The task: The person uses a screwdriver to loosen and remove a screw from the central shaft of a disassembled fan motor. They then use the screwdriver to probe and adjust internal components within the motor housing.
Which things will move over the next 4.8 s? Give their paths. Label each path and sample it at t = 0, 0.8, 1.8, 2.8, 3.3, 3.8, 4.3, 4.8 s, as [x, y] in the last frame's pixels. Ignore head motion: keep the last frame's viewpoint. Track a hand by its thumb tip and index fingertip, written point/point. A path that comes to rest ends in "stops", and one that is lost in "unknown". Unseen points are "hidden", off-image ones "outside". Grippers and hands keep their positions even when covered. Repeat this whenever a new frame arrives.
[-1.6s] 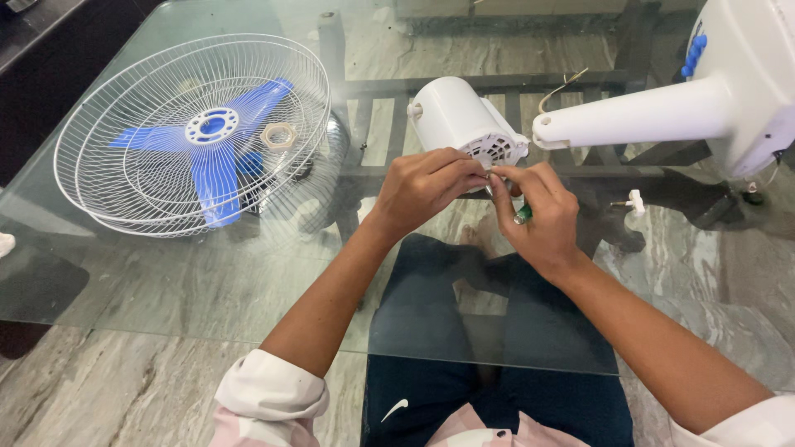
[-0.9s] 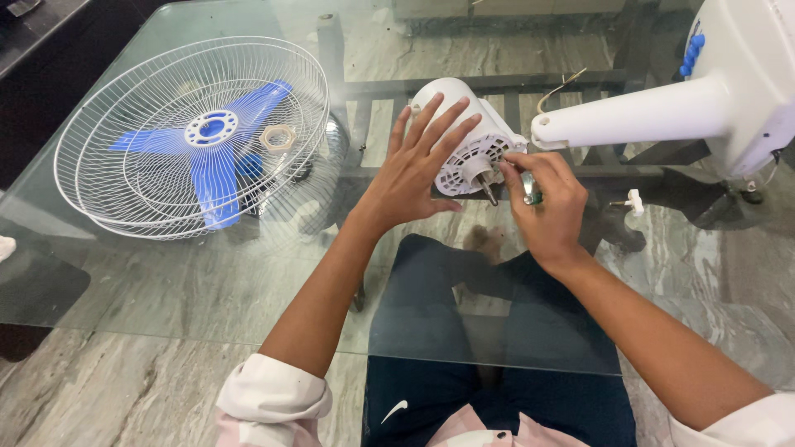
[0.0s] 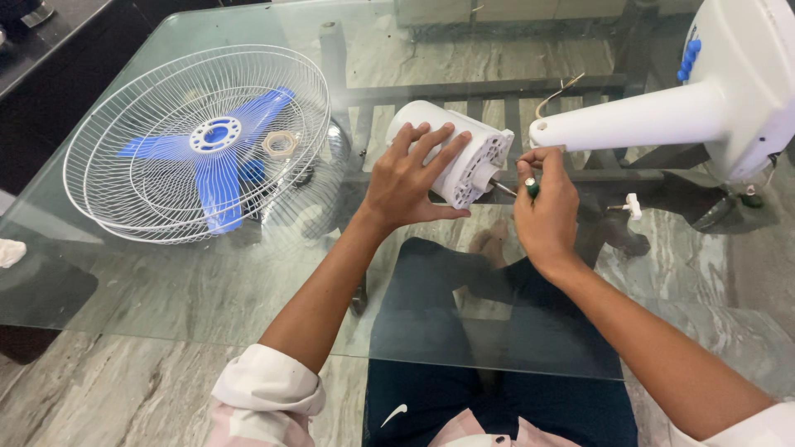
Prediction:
white fan motor housing: [450, 151] [462, 171] [478, 160] [465, 159] [472, 167] [472, 167] [478, 158] [475, 159]
green screwdriver: [532, 187] [569, 187] [582, 213] [521, 216] [543, 201] [534, 201] [542, 191] [553, 191]
left hand: [468, 214]/[467, 136] [517, 221]/[456, 153] [499, 206]/[442, 130] [492, 206]/[422, 122] [493, 213]/[435, 127] [495, 216]/[440, 128] [502, 205]/[442, 121] [498, 206]/[438, 122]
right hand: [520, 159]/[528, 157] [552, 147]/[552, 151] [568, 174]/[578, 163] [494, 192]/[489, 178] [510, 176]/[507, 159] [516, 186]/[507, 165] [508, 173]/[512, 159] [508, 172]/[507, 155]

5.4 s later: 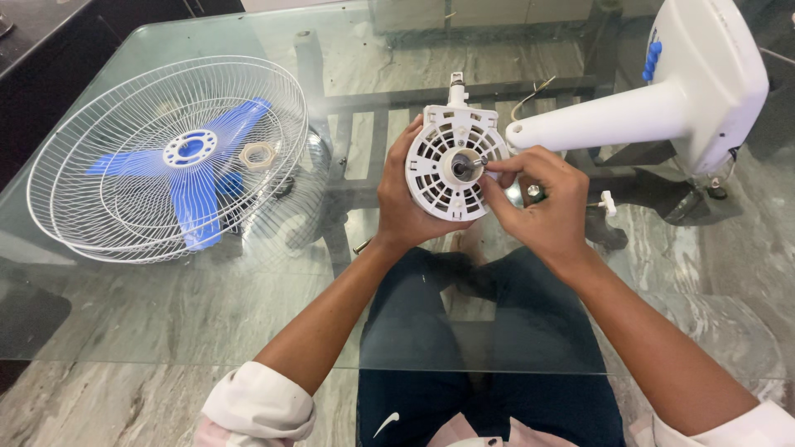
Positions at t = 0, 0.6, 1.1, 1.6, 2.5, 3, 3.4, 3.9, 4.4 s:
white fan motor housing: [456, 164] [440, 157] [444, 173] stops
green screwdriver: [535, 192] [561, 133] [499, 61] [479, 85] [473, 90] [477, 92] [469, 90] [481, 93] [466, 99]
small metal screw: [483, 164] hidden hidden [468, 149] stops
left hand: [480, 214]/[419, 127] [472, 199]/[411, 125] stops
right hand: [486, 179]/[490, 164] [552, 131]/[540, 128] [485, 34]/[509, 25] [456, 67]/[490, 45] [451, 75]/[472, 56] [461, 80]/[460, 45] [470, 84]/[460, 43] [489, 74]/[480, 43] [448, 84]/[426, 48]

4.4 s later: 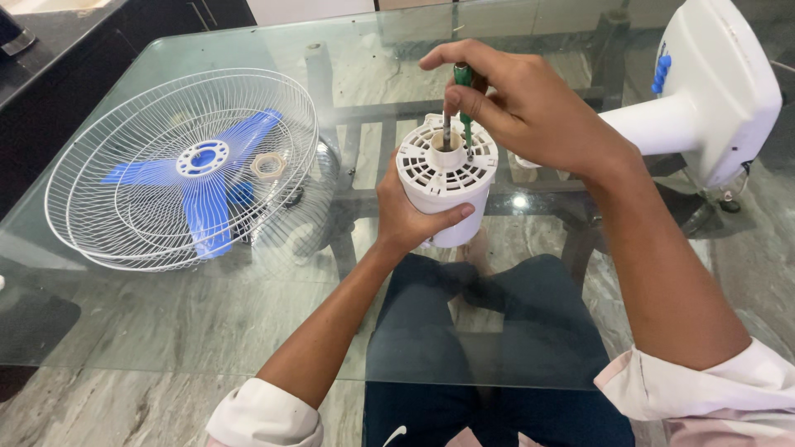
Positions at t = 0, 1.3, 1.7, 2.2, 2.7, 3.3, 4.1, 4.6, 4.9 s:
green screwdriver: [466, 112] [477, 103] [476, 98] [477, 102] [469, 98] [472, 106] [471, 106] [470, 103] [476, 102]
right hand: [448, 97]/[427, 63] [472, 91]/[452, 52] [460, 94]/[460, 44] [465, 99]/[451, 60] [446, 102]/[448, 59] [453, 105]/[473, 80] [457, 113]/[462, 81] [467, 85]/[442, 54] [463, 82]/[456, 57]

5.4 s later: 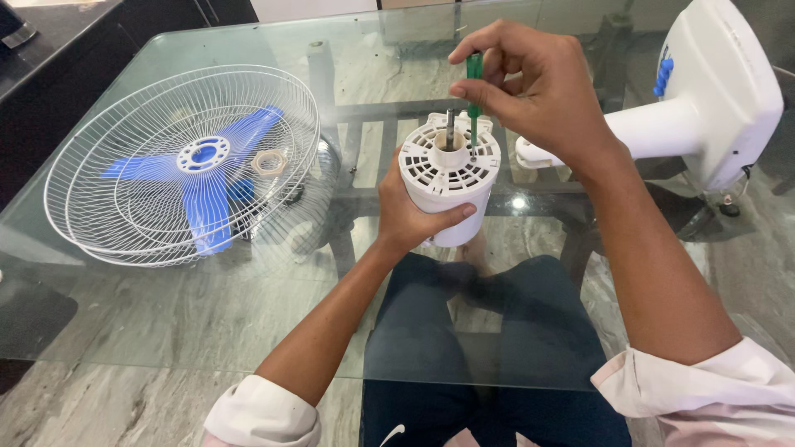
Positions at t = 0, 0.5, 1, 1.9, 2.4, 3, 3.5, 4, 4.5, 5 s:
white fan motor housing: [448, 180] [448, 180] [449, 179] [452, 181] [448, 179] [447, 182] [449, 207] [448, 215] [449, 214] [460, 214]
green screwdriver: [473, 104] [478, 107] [480, 102] [471, 108] [471, 99] [480, 102] [485, 133] [483, 156] [476, 155] [492, 153]
small metal screw: [473, 159] [473, 159] [474, 159] [473, 161] [473, 159] [471, 161] [470, 193] [466, 207] [468, 207] [475, 208]
left hand: [473, 205]/[433, 140] [471, 207]/[433, 139] [472, 207]/[433, 140] [475, 209]/[433, 139] [474, 209]/[431, 136] [471, 210]/[432, 140] [444, 238]/[441, 163] [418, 250]/[446, 172] [379, 202]/[401, 118] [462, 223]/[468, 192]
right hand: [454, 89]/[455, 60] [464, 96]/[476, 71] [461, 90]/[462, 53] [446, 102]/[455, 59] [466, 97]/[469, 52] [485, 87]/[488, 60] [491, 124]/[491, 90] [491, 147]/[497, 118] [467, 145]/[483, 116] [477, 140]/[490, 118]

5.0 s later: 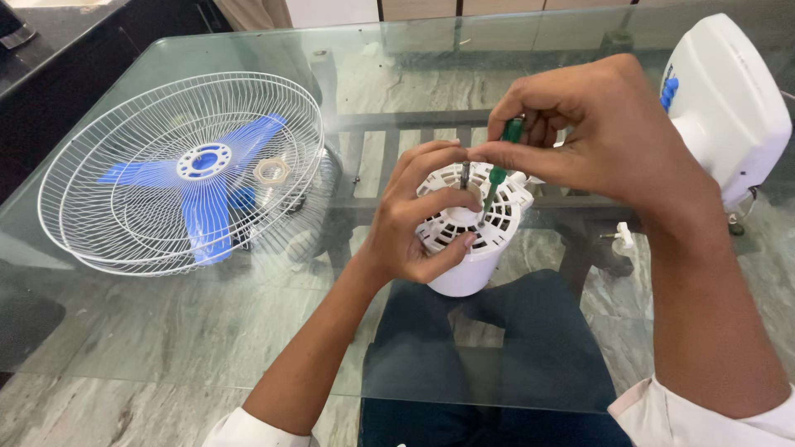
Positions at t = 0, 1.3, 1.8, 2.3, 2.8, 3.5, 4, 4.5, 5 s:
left hand: [467, 237]/[473, 207] [495, 199]/[472, 169] [507, 191]/[499, 159] [507, 191]/[500, 163] [499, 181]/[508, 170] [492, 196]/[497, 176] [490, 197]/[492, 179] [491, 200]/[493, 178] [493, 184]/[489, 167]
right hand: [485, 155]/[498, 133] [488, 179]/[502, 146] [495, 162]/[504, 126] [509, 168]/[498, 134] [483, 154]/[523, 139] [485, 182]/[523, 153] [481, 179]/[516, 151] [479, 171]/[524, 152] [475, 156]/[532, 143]

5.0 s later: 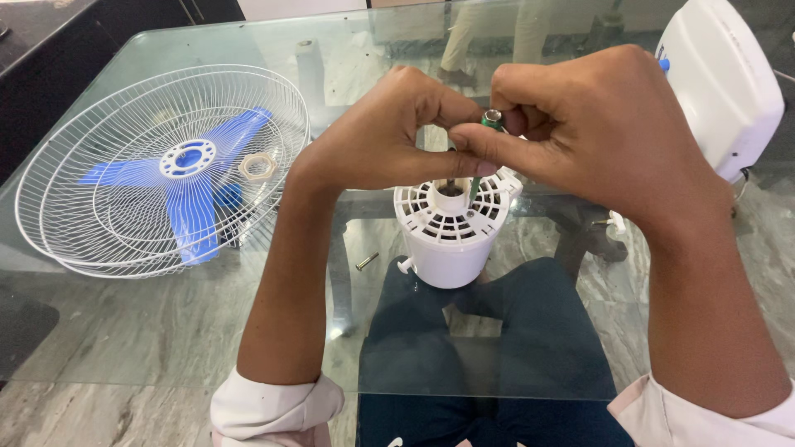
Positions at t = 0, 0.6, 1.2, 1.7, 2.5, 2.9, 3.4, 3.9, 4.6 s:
left hand: [487, 174]/[483, 156] [484, 177]/[485, 159] [490, 174]/[485, 156] [491, 168]/[503, 155] [480, 171]/[494, 163] [480, 168]/[490, 163] [482, 188]/[494, 173] stops
right hand: [467, 143]/[529, 129] [467, 146]/[530, 132] [473, 143]/[544, 127] [487, 134]/[478, 114] [471, 137]/[463, 112] [468, 144]/[466, 117] [454, 148]/[470, 123] [454, 142]/[473, 116] [488, 144]/[481, 116]

